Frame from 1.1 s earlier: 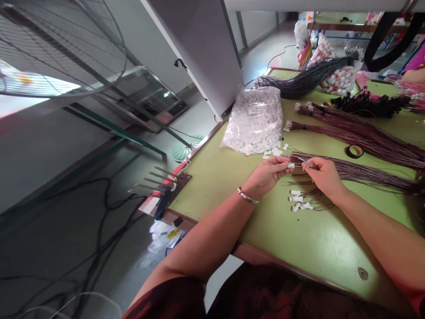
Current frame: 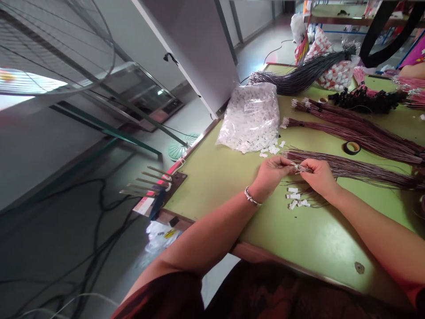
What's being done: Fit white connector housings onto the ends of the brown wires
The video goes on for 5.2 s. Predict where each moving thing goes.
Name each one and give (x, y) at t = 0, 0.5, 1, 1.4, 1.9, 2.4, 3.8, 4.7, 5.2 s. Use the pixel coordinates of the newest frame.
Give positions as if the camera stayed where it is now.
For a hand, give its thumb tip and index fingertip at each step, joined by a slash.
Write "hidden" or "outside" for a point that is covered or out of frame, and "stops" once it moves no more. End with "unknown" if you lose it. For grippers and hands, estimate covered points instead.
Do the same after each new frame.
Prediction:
white connector housing: hidden hidden hidden hidden hidden hidden (284, 164) (289, 167) (293, 167)
small bunch of brown wires: (307, 168) (306, 167) (307, 168) (305, 170) (304, 167) (297, 177) (304, 164) stops
left hand: (296, 168)/(290, 167) (293, 170)/(290, 170) (297, 169)/(294, 166) (299, 171)/(297, 171) (295, 169)/(293, 169) (316, 224)/(315, 218) (287, 160)/(284, 163) (290, 167)/(286, 167) (295, 167)/(289, 167)
right hand: (302, 173)/(301, 175) (301, 171)/(301, 174) (302, 171)/(301, 173) (300, 173)/(301, 175) (298, 169)/(300, 173) (293, 184)/(291, 179) (297, 166)/(299, 169) (302, 169)/(300, 169) (300, 171)/(298, 171)

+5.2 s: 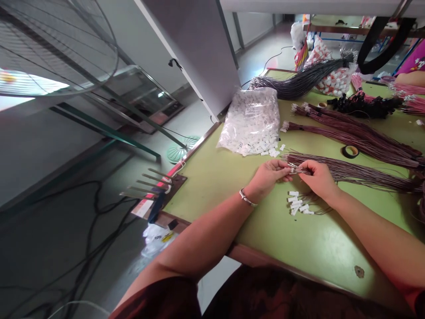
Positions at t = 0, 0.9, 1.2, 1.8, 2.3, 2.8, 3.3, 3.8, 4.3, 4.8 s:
white connector housing: (293, 170) (286, 189) stops
left hand: (295, 170)/(289, 170) (284, 182)/(285, 183) (280, 155)/(280, 157) (283, 172)/(285, 170) (286, 171)/(287, 171) (292, 171)/(290, 175) (294, 173)/(292, 172) (296, 174)/(292, 177) (295, 177)/(290, 177) (292, 177)/(288, 177)

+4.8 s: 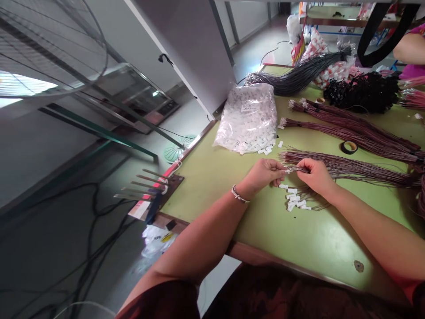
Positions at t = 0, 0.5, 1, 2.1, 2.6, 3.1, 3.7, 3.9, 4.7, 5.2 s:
white connector housing: (288, 170) (287, 172) (287, 173) (283, 184) (283, 184) (283, 184) (283, 184) (283, 184) (283, 184) hidden
white connector housing: hidden hidden hidden hidden (282, 165) (284, 166) (290, 172) (291, 172) (287, 172) hidden
left hand: (290, 175)/(286, 174) (292, 175)/(288, 175) (293, 177)/(289, 177) (281, 144)/(283, 146) (280, 167)/(279, 164) (286, 172)/(286, 165) (293, 171)/(289, 170) (294, 172)/(290, 172) (296, 171)/(291, 173) (269, 153)/(271, 153)
right hand: (299, 173)/(297, 174) (298, 174)/(295, 174) (297, 177)/(296, 175) (295, 172)/(293, 174) (297, 170)/(299, 173) (300, 170)/(298, 172) (297, 174)/(295, 176) (298, 175)/(296, 177) (296, 175)/(296, 174) (295, 166)/(295, 164)

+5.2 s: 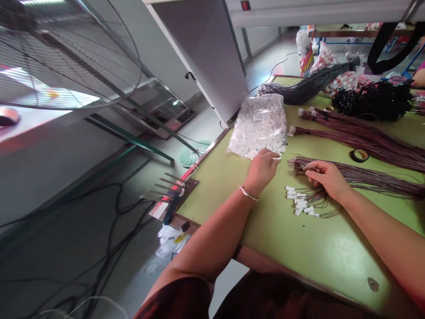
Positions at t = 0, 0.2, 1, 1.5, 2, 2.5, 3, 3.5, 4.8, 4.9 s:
white connector housing: (276, 159) (280, 161) (296, 175) (297, 174) (296, 176) (298, 177) (298, 174) (299, 177) hidden hidden
left hand: (279, 161)/(281, 160) (278, 160)/(280, 160) (298, 171)/(293, 172) (302, 179)/(298, 174) (305, 182)/(298, 180) (304, 181)/(297, 181) (304, 178)/(298, 178) (306, 181)/(300, 180) (296, 173)/(296, 174) (297, 173)/(297, 175)
right hand: (305, 174)/(304, 172) (307, 172)/(305, 168) (308, 176)/(312, 179) (308, 178)/(310, 180) (306, 180)/(305, 182) (307, 179)/(306, 180) (307, 177)/(306, 179) (307, 180)/(305, 180) (306, 173)/(310, 178) (306, 174)/(309, 179)

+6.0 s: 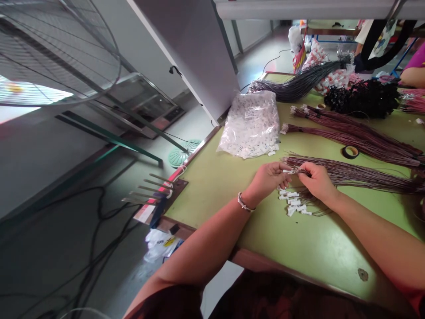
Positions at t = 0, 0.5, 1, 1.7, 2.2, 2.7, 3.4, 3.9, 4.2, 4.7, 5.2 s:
white connector housing: hidden hidden hidden (273, 157) (289, 169) (289, 170) (287, 169) (290, 173) stops
left hand: (293, 175)/(291, 172) (297, 176)/(292, 174) (300, 179)/(293, 179) (274, 157)/(275, 160) (290, 170)/(290, 167) (290, 167)/(287, 169) (291, 175)/(288, 171) (297, 177)/(290, 174) (297, 176)/(290, 173) (299, 177)/(292, 175) (296, 177)/(289, 174)

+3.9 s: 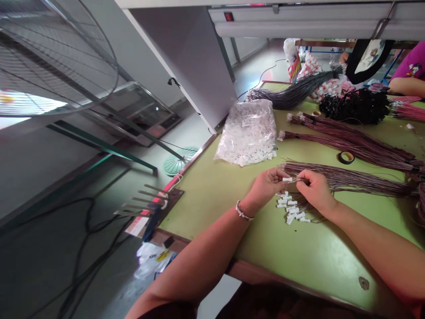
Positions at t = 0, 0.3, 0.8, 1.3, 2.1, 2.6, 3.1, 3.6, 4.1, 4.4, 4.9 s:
small bunch of brown wires: (303, 180) (303, 180) (301, 182) (302, 181) (302, 179) (305, 175) (303, 170) (302, 176) (300, 176) (304, 180) (307, 177)
left hand: (295, 184)/(288, 180) (295, 182)/(288, 180) (297, 184)/(290, 181) (294, 183)/(287, 180) (296, 184)/(290, 182) (292, 182)/(296, 184) (281, 195)/(284, 194) unknown
right hand: (300, 183)/(299, 186) (296, 182)/(298, 186) (297, 184)/(297, 185) (298, 184)/(297, 188) (299, 184)/(302, 186) (296, 180)/(301, 181) (300, 174)/(299, 174) (296, 179)/(298, 182) (297, 181)/(298, 184) (300, 184)/(299, 186) (303, 181)/(303, 182)

